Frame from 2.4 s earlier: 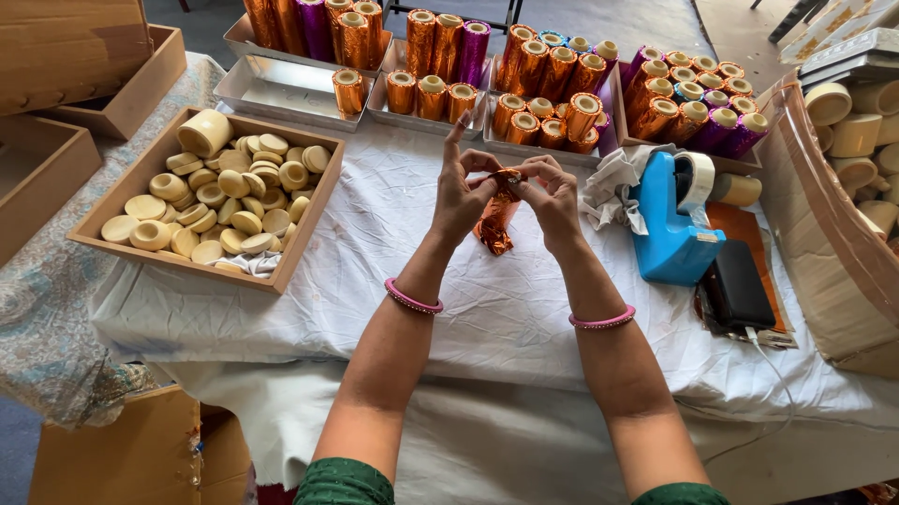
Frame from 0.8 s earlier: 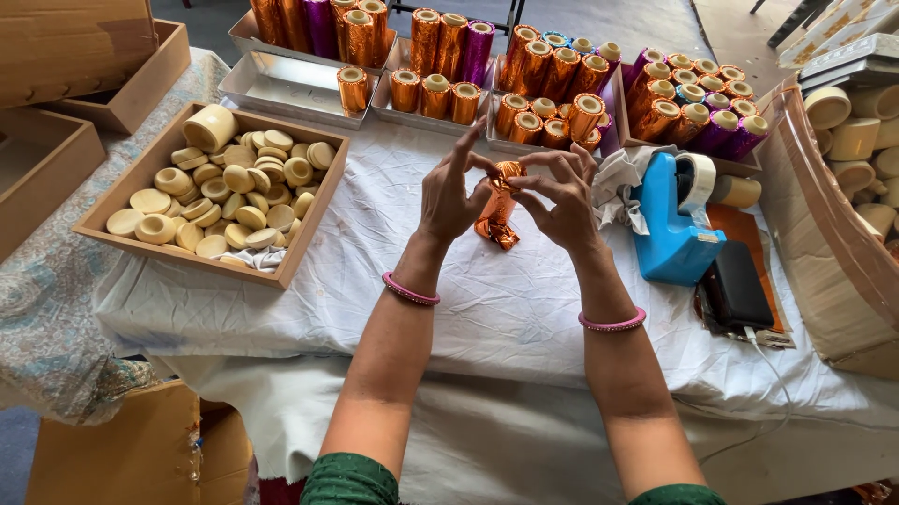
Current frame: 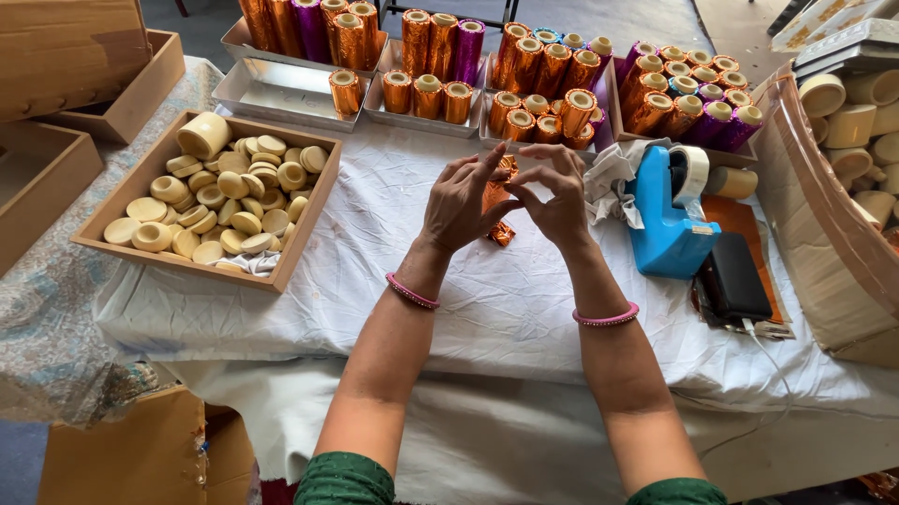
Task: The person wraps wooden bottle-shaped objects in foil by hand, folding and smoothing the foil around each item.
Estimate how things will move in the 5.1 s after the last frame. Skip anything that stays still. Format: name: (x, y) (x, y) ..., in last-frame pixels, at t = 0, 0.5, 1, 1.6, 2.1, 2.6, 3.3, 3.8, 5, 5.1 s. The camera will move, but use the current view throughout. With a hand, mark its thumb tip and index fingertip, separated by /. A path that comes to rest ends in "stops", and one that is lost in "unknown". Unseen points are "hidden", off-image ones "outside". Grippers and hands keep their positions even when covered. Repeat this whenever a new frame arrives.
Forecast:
orange foil-wrapped wooden cylinder: (497, 199) (501, 199) (500, 201) (505, 193) (509, 197) (512, 189) (507, 181) (503, 194) (500, 189) (498, 188)
left hand: (521, 206)/(498, 141) (514, 192)/(502, 141) (512, 193)/(520, 153) (516, 190)/(507, 152) (523, 194)/(521, 161) (523, 195)/(538, 166) (520, 192)/(525, 152) (505, 184)/(509, 134) (506, 179)/(500, 160) (510, 177)/(496, 160)
right hand: (507, 190)/(510, 180) (530, 166)/(540, 135) (516, 170)/(523, 161) (523, 167)/(519, 175) (520, 170)/(521, 183) (524, 180)/(533, 181) (520, 172)/(525, 191) (516, 169)/(517, 184) (515, 172)/(510, 184) (511, 177)/(510, 186)

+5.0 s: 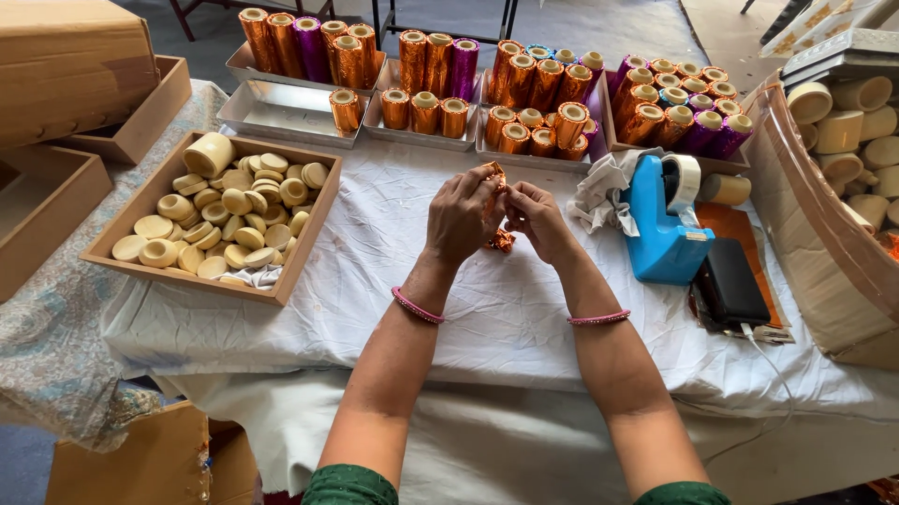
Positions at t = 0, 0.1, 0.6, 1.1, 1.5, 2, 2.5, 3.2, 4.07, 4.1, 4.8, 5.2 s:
orange foil-wrapped wooden cylinder: (499, 205) (496, 204) (497, 204) (485, 203) (487, 176) (487, 180) (478, 172) (484, 184) (490, 185) (491, 185) (490, 183) (480, 177)
left hand: (503, 196)/(497, 178) (507, 194)/(493, 177) (504, 195)/(496, 181) (503, 195)/(454, 145) (471, 184)/(423, 139) (479, 194)/(466, 155) (462, 191)/(450, 150) (467, 197)/(466, 160) (498, 208)/(478, 164) (499, 208)/(479, 163) (485, 203)/(477, 157) (475, 195)/(464, 151)
right hand: (512, 188)/(508, 200) (509, 193)/(508, 202) (507, 199)/(508, 200) (506, 202)/(507, 200) (519, 177)/(542, 163) (479, 201)/(518, 159) (496, 195)/(517, 183) (478, 205)/(498, 188) (488, 195)/(534, 149) (489, 193)/(533, 148) (494, 197)/(531, 163) (493, 199)/(520, 178)

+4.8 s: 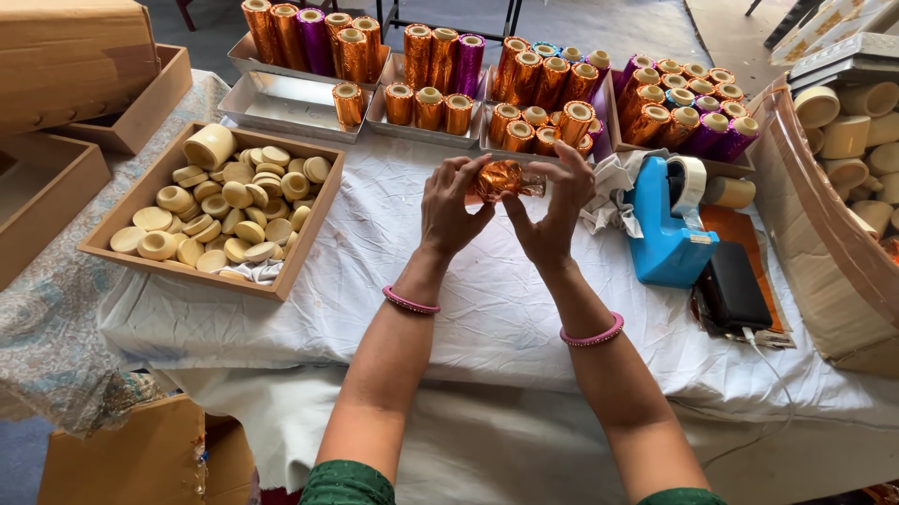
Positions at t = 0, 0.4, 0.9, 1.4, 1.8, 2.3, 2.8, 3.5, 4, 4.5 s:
orange foil-wrapped wooden cylinder: (499, 181) (488, 175) (475, 167) (491, 184) (496, 187) (493, 190) (490, 189) (497, 183) (496, 188) (496, 195)
left hand: (492, 202)/(486, 154) (482, 193)/(473, 148) (491, 189)/(469, 153) (512, 206)/(467, 140) (514, 207)/(467, 137) (519, 212)/(471, 141) (507, 202)/(471, 144) (516, 212)/(488, 154) (512, 209)/(493, 170) (507, 208)/(488, 166)
right hand: (504, 196)/(542, 162) (503, 198)/(530, 177) (504, 197)/(564, 153) (481, 201)/(499, 180) (484, 200)/(503, 192) (491, 197)/(499, 173) (487, 204)/(503, 178) (485, 200)/(505, 164) (489, 200)/(498, 174) (489, 200)/(505, 173)

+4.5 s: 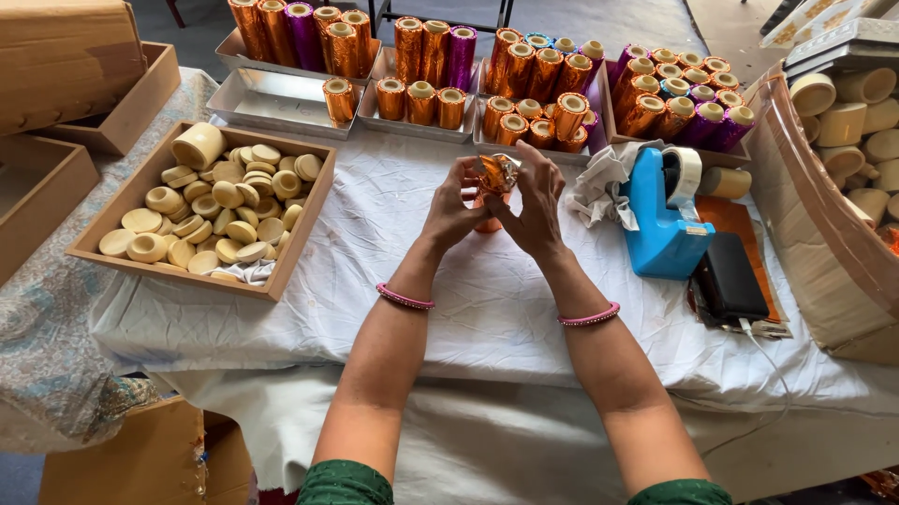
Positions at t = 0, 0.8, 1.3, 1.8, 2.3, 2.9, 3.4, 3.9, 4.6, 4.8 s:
left hand: (503, 203)/(484, 160) (512, 214)/(489, 164) (513, 217)/(487, 164) (505, 204)/(487, 166) (506, 208)/(489, 165) (506, 207)/(480, 151) (508, 205)/(484, 160) (507, 202)/(489, 158) (502, 200)/(500, 167) (501, 197)/(499, 178)

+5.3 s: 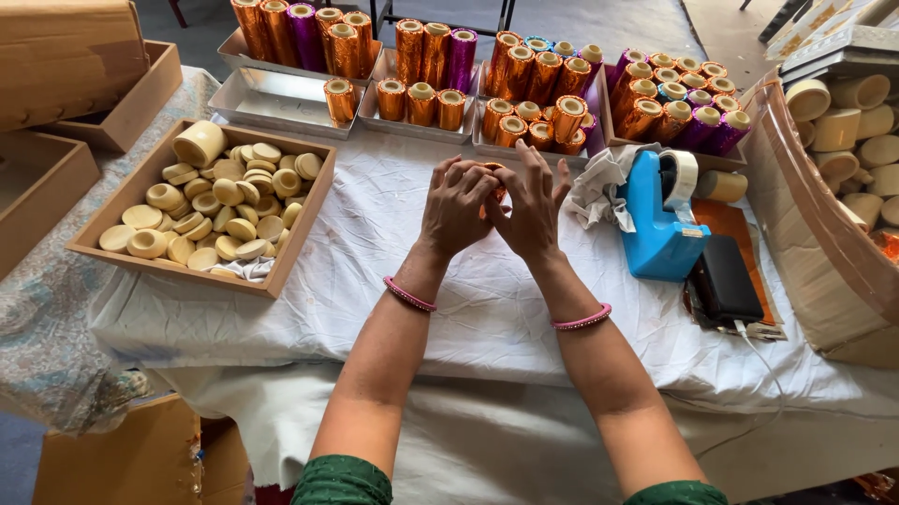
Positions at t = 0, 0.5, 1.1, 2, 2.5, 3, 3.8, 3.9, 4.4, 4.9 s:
left hand: (497, 194)/(496, 182) (500, 192)/(496, 175) (515, 210)/(496, 179) (499, 190)/(498, 177) (499, 187)/(500, 176) (499, 185)/(501, 174) (500, 185)/(501, 174) (495, 184)/(496, 168) (505, 194)/(498, 164) (493, 189)/(498, 142)
right hand: (484, 189)/(495, 172) (482, 187)/(500, 170) (504, 192)/(500, 169) (490, 189)/(510, 153) (493, 186)/(512, 153) (493, 184)/(517, 150) (496, 184)/(517, 145) (490, 188)/(515, 147) (486, 187)/(513, 146) (479, 186)/(488, 171)

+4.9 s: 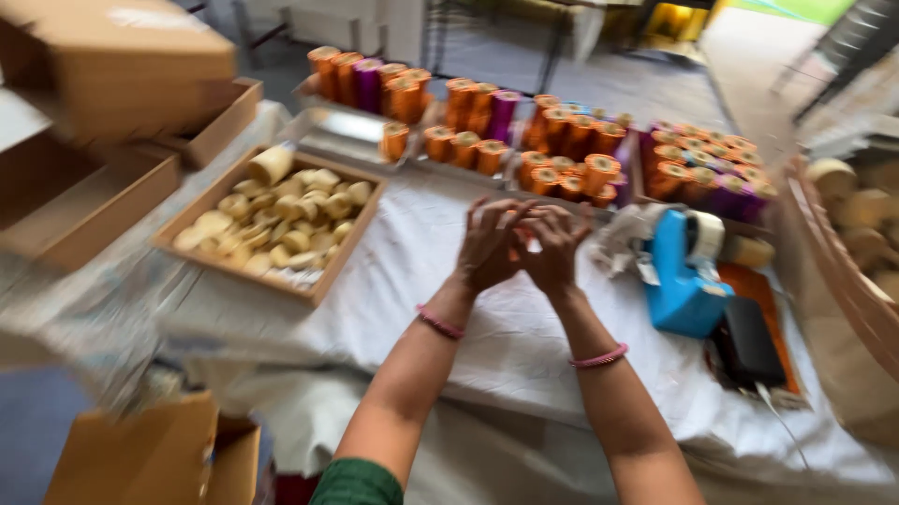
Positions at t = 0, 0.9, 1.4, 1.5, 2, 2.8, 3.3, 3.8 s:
small round wooden cap: hidden hidden (515, 201) (535, 208) (538, 224) hidden hidden hidden
left hand: (522, 239)/(530, 197) (282, 207)/(283, 210) (521, 198)/(528, 185) (536, 212)/(544, 196) (536, 236)/(543, 222) (531, 245)/(533, 218) stops
right hand: (510, 234)/(519, 222) (507, 236)/(523, 212) (524, 234)/(542, 208) (532, 228)/(552, 203) (544, 228)/(559, 207) (535, 231)/(536, 218) stops

